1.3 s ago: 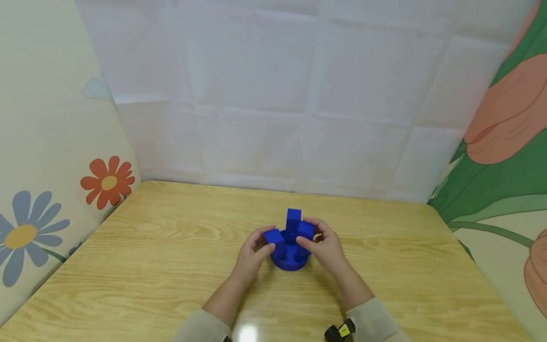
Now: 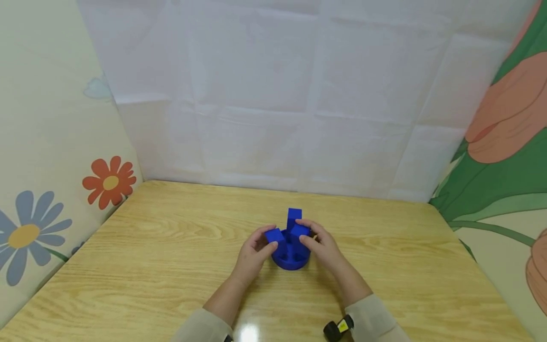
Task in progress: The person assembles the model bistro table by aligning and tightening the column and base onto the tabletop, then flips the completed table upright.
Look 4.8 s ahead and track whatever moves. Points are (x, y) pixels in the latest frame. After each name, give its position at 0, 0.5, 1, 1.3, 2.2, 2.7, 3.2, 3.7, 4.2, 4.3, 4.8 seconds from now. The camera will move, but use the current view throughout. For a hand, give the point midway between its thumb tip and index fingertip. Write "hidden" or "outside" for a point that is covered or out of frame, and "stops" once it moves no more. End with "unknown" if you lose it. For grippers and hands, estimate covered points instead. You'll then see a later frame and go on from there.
blue square screw-in leg: (301, 238) (304, 238) (305, 238) (307, 238) (309, 242) (310, 246) (309, 247) (306, 248) (301, 246) stops
right hand: (281, 227) (286, 226) (293, 227) (293, 227) (297, 236) (296, 238) (291, 241) (291, 242) (279, 237) (279, 237) (284, 235)

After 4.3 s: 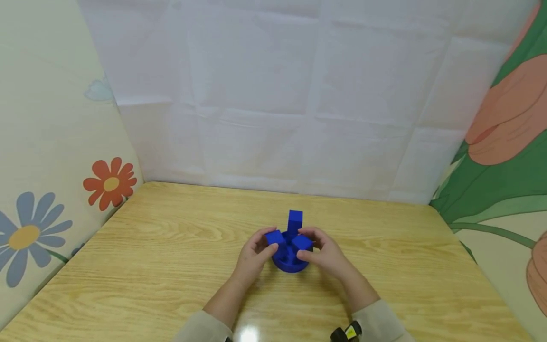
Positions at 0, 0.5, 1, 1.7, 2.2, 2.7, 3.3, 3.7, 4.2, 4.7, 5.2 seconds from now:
blue round tabletop with legs: (291, 254) (291, 253) (291, 253) (291, 253) (291, 253) (291, 253) (290, 253) (290, 254) (291, 254) (288, 238) (280, 235)
blue square screw-in leg: (302, 247) (300, 246) (302, 242) (305, 242) (307, 245) (307, 248) (307, 249) (307, 249) (307, 250) (315, 240) (305, 246)
right hand: (279, 239) (284, 236) (284, 233) (293, 231) (295, 234) (294, 239) (288, 240) (288, 241) (286, 248) (297, 237) (292, 239)

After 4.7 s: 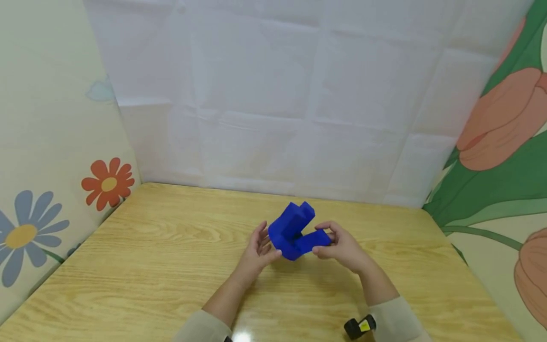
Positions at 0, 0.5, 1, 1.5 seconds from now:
blue square screw-in leg: (313, 241) (303, 247) (298, 264) (277, 264)
right hand: (295, 239) (290, 240) (286, 225) (281, 228)

